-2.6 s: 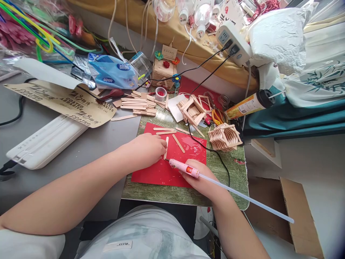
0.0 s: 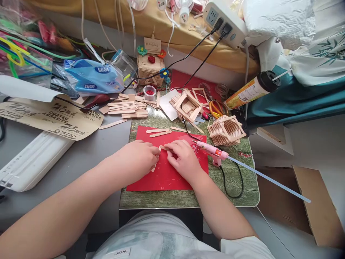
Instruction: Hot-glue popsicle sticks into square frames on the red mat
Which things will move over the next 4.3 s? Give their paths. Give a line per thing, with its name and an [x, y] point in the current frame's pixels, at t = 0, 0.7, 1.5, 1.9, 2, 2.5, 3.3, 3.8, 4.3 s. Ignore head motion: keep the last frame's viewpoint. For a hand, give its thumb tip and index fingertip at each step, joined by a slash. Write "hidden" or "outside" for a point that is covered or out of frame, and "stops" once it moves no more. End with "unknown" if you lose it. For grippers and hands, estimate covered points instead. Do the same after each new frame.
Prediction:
right hand: [170, 150]/[164, 149] [167, 153]/[160, 148] [167, 153]/[160, 149] [167, 152]/[160, 149] [167, 152]/[160, 149] [168, 151]/[164, 151] [169, 151]/[164, 150] [164, 138]/[158, 136] [164, 135]/[162, 136]

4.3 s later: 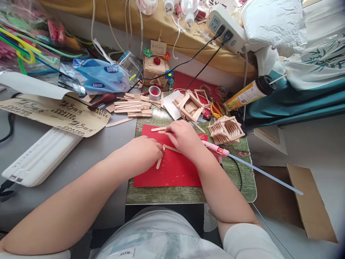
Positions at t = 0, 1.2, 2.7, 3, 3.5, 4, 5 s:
wooden popsicle stick: [164, 132] [167, 170] [165, 171] [165, 171] [166, 171] [166, 171] [171, 168]
right hand: [169, 133]/[167, 135] [167, 175]/[159, 171] [167, 173]/[158, 170] [167, 174]/[158, 170] [167, 175]/[160, 169] [171, 172]/[165, 167] [176, 148]/[173, 146]

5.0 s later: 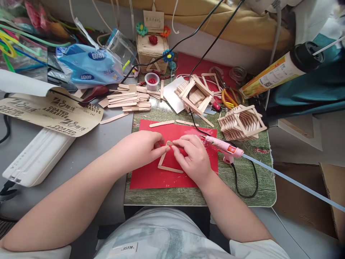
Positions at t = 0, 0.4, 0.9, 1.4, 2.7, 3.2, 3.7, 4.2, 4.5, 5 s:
wooden popsicle stick: [164, 155] [168, 157] [167, 158] hidden hidden hidden hidden hidden hidden [166, 144]
wooden popsicle stick: [177, 145] [181, 149] [182, 149] [183, 152] [180, 151] [181, 153] [182, 159] [182, 161] [182, 158] [180, 127]
wooden popsicle stick: [171, 169] [173, 169] [170, 169] [167, 170] hidden hidden hidden hidden hidden [175, 158]
left hand: [167, 148]/[159, 150] [167, 153]/[160, 160] [171, 152]/[164, 159] [170, 152]/[164, 159] [170, 154]/[164, 162] [171, 155]/[164, 164] [176, 161]/[175, 166] [178, 162]/[176, 169] [175, 159]/[173, 166] [169, 132]/[163, 139]
right hand: [176, 147]/[172, 144] [180, 151]/[177, 145] [179, 152]/[176, 145] [179, 153]/[175, 150] [179, 154]/[175, 153] [179, 156]/[175, 151] [182, 161]/[182, 158] [182, 162]/[182, 161] [182, 159]/[182, 155] [177, 168]/[181, 164]

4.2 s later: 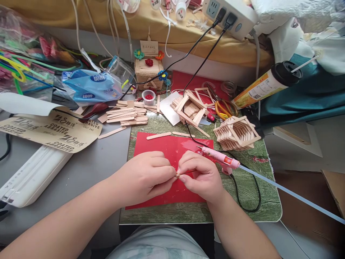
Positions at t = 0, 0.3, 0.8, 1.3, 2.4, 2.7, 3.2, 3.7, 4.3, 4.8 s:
wooden popsicle stick: hidden hidden [161, 159] [160, 164] [160, 165] [158, 165] [156, 166] [144, 165] [145, 164] hidden
wooden popsicle stick: [178, 175] [178, 172] [178, 143] [170, 151] [170, 152] [168, 154] [167, 155] [159, 154] [165, 154] [165, 154]
wooden popsicle stick: hidden hidden [171, 173] [169, 175] [169, 177] [166, 177] [166, 177] [156, 177] [162, 176] [162, 176]
wooden popsicle stick: [159, 135] [159, 135] [159, 135] [159, 135] [159, 135] [159, 135] [159, 135] [159, 135] [158, 132] [177, 162]
left hand: [173, 176]/[172, 184] [171, 174]/[169, 181] [165, 145]/[159, 152] [159, 156]/[151, 161] [158, 162]/[157, 167] [155, 163]/[155, 167] [155, 163]/[152, 169] [151, 150]/[145, 153] [153, 135]/[153, 136] [172, 168]/[169, 163]
right hand: [178, 176]/[178, 176] [178, 173]/[178, 169] [173, 182]/[177, 179] [165, 177]/[164, 176] [163, 179]/[162, 179] [169, 185]/[161, 185] [173, 178]/[171, 186] [172, 174]/[169, 176] [174, 168]/[174, 172] [177, 158]/[178, 147]

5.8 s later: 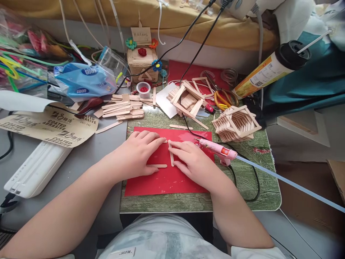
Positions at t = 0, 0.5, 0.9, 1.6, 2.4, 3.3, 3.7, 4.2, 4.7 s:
pink hot glue gun: [218, 149] [218, 149] [218, 149] [218, 149] [218, 149] [217, 152] [206, 153] [196, 151] [196, 151]
left hand: [162, 166]/[166, 142] [158, 165]/[165, 143] [161, 166]/[166, 145] [164, 164]/[166, 144] [160, 162]/[163, 144] [164, 170]/[168, 163] [163, 176]/[171, 162] stops
right hand: [176, 160]/[165, 151] [171, 162]/[163, 147] [171, 162]/[165, 147] [170, 162]/[164, 155] [171, 159]/[165, 156] [213, 160]/[216, 154] [202, 159]/[198, 151] [190, 156]/[190, 150] [190, 154]/[188, 150]

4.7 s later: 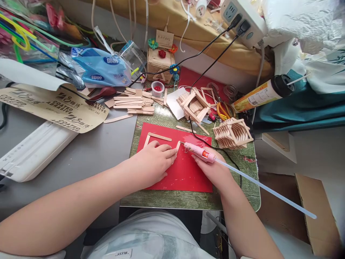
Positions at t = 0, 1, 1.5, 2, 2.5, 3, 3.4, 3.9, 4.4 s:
pink hot glue gun: [200, 153] [200, 152] [201, 162] [203, 172] [194, 173] [193, 174] [194, 174] [193, 175] [218, 160]
left hand: [166, 173]/[176, 160] [166, 172]/[176, 158] [166, 172]/[176, 158] [167, 163]/[173, 157] [165, 163]/[173, 158] stops

